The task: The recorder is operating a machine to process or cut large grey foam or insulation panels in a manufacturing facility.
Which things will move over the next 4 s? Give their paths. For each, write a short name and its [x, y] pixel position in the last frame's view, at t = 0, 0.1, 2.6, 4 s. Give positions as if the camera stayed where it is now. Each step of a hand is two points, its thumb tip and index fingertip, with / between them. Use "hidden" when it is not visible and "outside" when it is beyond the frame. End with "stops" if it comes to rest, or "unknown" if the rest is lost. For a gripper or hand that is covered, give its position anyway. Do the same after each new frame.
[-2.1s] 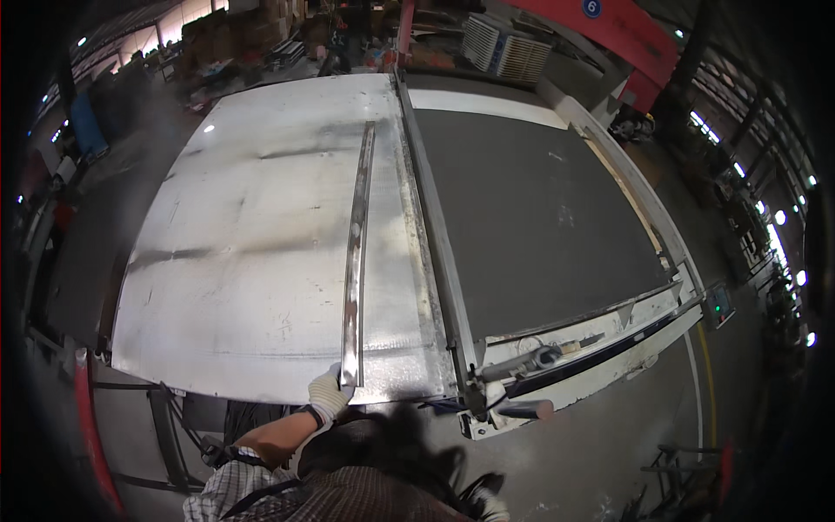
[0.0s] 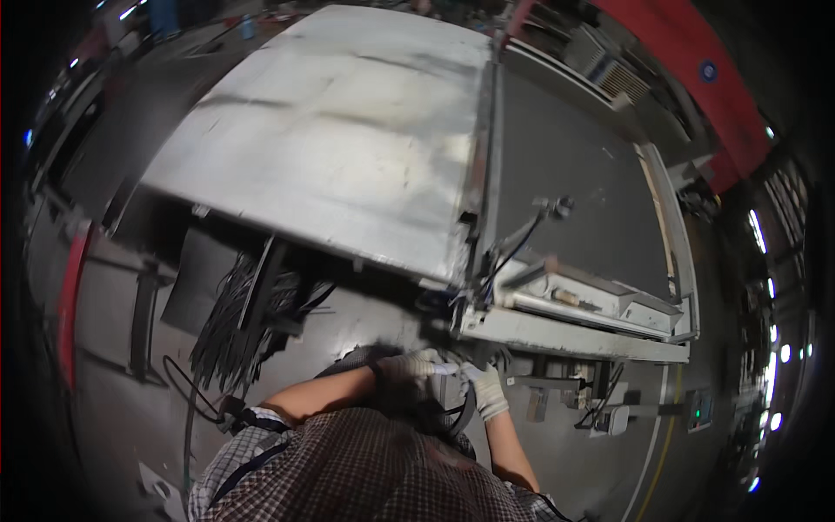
bundle of grey foam offcuts: [457, 378] [438, 386] hidden hidden
left hand: [452, 353]/[452, 355] [440, 394]/[448, 397] unknown
right hand: [468, 366]/[466, 364] [429, 408]/[425, 397] [97, 401]/[100, 399] unknown

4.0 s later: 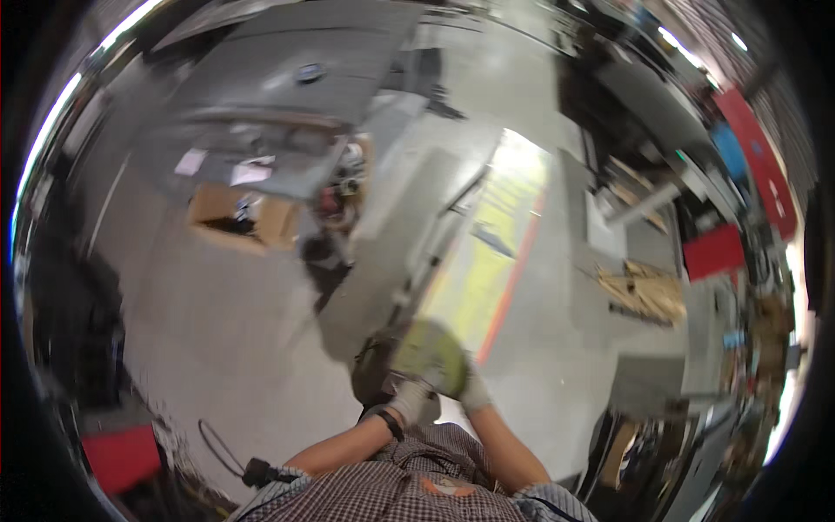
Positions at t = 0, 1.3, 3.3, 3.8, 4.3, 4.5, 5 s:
metal trestle bench with yellow and red top: [480, 254] [559, 192] stops
long-bladed knife: hidden [253, 180] [466, 65] [455, 46] [446, 19] [440, 14] [404, 13]
left hand: [424, 379]/[431, 374] [280, 181]/[275, 201] [368, 31]/[353, 20] [369, 41]/[353, 29] [388, 9]/[375, 1] [388, 10]/[378, 3] [382, 15]/[372, 8]
right hand: [471, 355]/[453, 351] [445, 99]/[437, 99] [464, 72]/[463, 80] [455, 51]/[457, 56] [442, 26]/[445, 31] [439, 18]/[441, 23] [408, 13]/[407, 14]

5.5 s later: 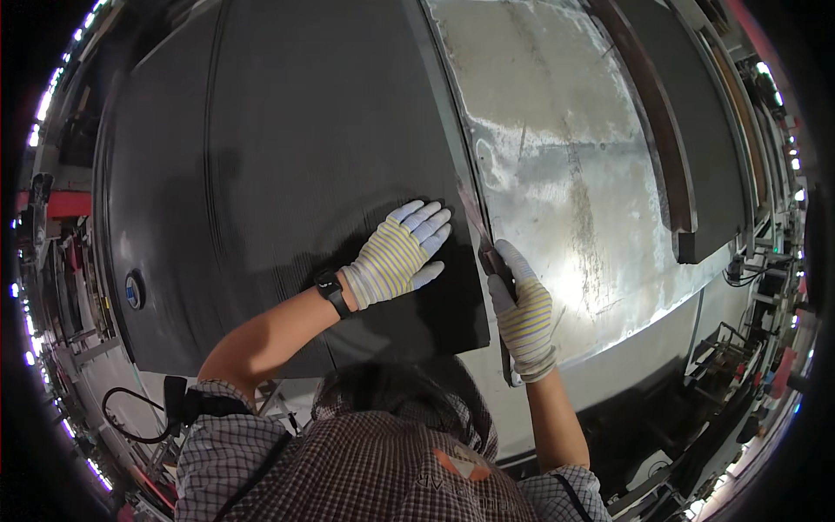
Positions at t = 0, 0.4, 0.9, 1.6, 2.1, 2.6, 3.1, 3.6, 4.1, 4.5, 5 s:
long-bladed knife: [485, 241] [474, 298] [487, 341] [498, 389] [515, 405] [405, 407] [304, 358] [251, 302] stops
black tape roll with blue core: [133, 290] [133, 290] [133, 290] [133, 290] [133, 290] [133, 290] [133, 290] [133, 290] [158, 281] [172, 287] [172, 287]
long brownish steel bar: [121, 289] [121, 289] [121, 289] [121, 289] [121, 289] [121, 289] [121, 289] [121, 289] [121, 289] [121, 289] [138, 282]
left hand: [435, 267]/[445, 223] [450, 337]/[462, 307] [463, 376]/[477, 352] [460, 366]/[472, 350] [459, 375]/[467, 351] [434, 432]/[432, 416] [340, 439]/[335, 426] [228, 430]/[229, 421] [143, 370]/[145, 365] [137, 342]/[137, 336] [148, 358]/[144, 348]
right hand: [494, 280]/[503, 244] [484, 326]/[489, 297] [496, 368]/[501, 343] [509, 408]/[514, 387] [518, 432]/[530, 411] [426, 431]/[425, 425] [326, 380]/[320, 367] [197, 353]/[179, 327] [172, 304]/[168, 289] [153, 372]/[148, 364] [165, 375]/[157, 363]

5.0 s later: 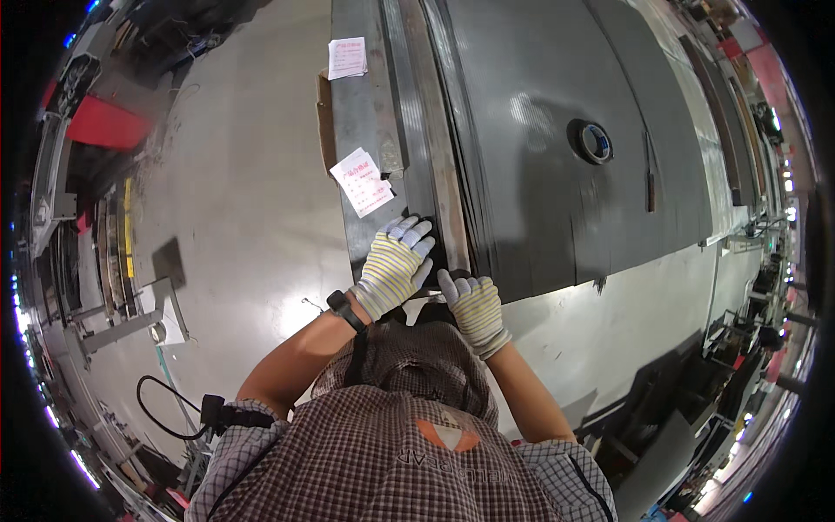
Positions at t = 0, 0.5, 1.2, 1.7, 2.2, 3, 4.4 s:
long brownish steel bar: [440, 137] [444, 194] [450, 286] [456, 386] [562, 361] [629, 139] [632, 132]
long grey steel bar: [382, 72] [382, 72] [382, 72] [382, 72] [382, 72] [377, 32] [391, 38]
left hand: [424, 263]/[432, 240] [425, 260]/[429, 241] [445, 334]/[436, 331] [462, 358]/[467, 346] [584, 339]/[579, 352] [413, 101]/[375, 64] [310, 150]/[315, 119]
right hand: [450, 292]/[442, 270] [462, 374]/[488, 344] [454, 444]/[467, 415] [468, 507]/[463, 495] [473, 488]/[487, 473] [605, 267]/[641, 242] [411, 140]/[467, 107]

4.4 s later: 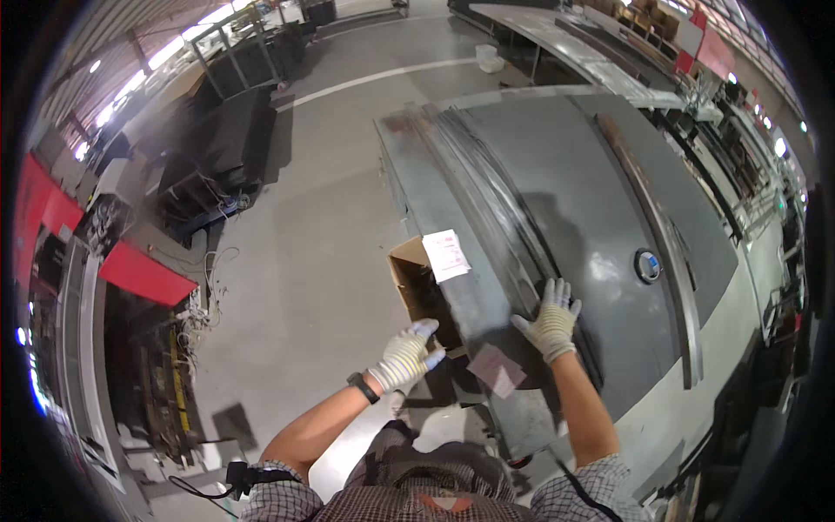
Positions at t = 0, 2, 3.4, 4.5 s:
bunch of long thin dark foam strips: [515, 215] [483, 177] [479, 166] [500, 225]
left hand: [442, 353]/[433, 321] [467, 155]/[474, 153] [442, 168]/[465, 163] [473, 183]/[495, 180]
right hand: [519, 321]/[554, 280] [510, 198]/[533, 181] [514, 202]/[534, 182] [564, 257]/[597, 257]

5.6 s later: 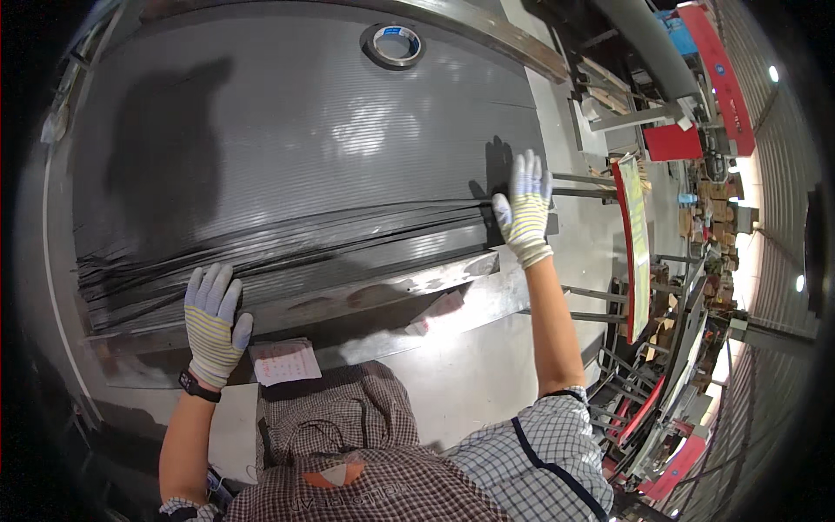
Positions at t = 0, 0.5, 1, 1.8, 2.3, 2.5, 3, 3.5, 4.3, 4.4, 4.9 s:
bunch of long thin dark foam strips: [346, 235] [339, 235] [313, 238] [284, 255] [256, 258] [249, 261] [245, 259] [252, 255] [227, 256] stops
left hand: [247, 312]/[236, 281] [249, 308]/[237, 273] [239, 293]/[213, 257] [246, 308]/[214, 261] [242, 312]/[209, 255] [248, 306]/[211, 253] [326, 327]/[308, 280] [292, 315]/[278, 275] [278, 312]/[253, 270] [268, 313]/[248, 282] [274, 311]/[250, 278]
right hand: [487, 197]/[510, 159] [465, 191]/[474, 150] [449, 205]/[448, 156] [436, 277]/[382, 222] [362, 284]/[305, 240] [354, 287]/[298, 243] [405, 269]/[364, 232] [360, 286]/[315, 251] [329, 292]/[279, 247] [318, 296]/[265, 249] [320, 290]/[273, 244]

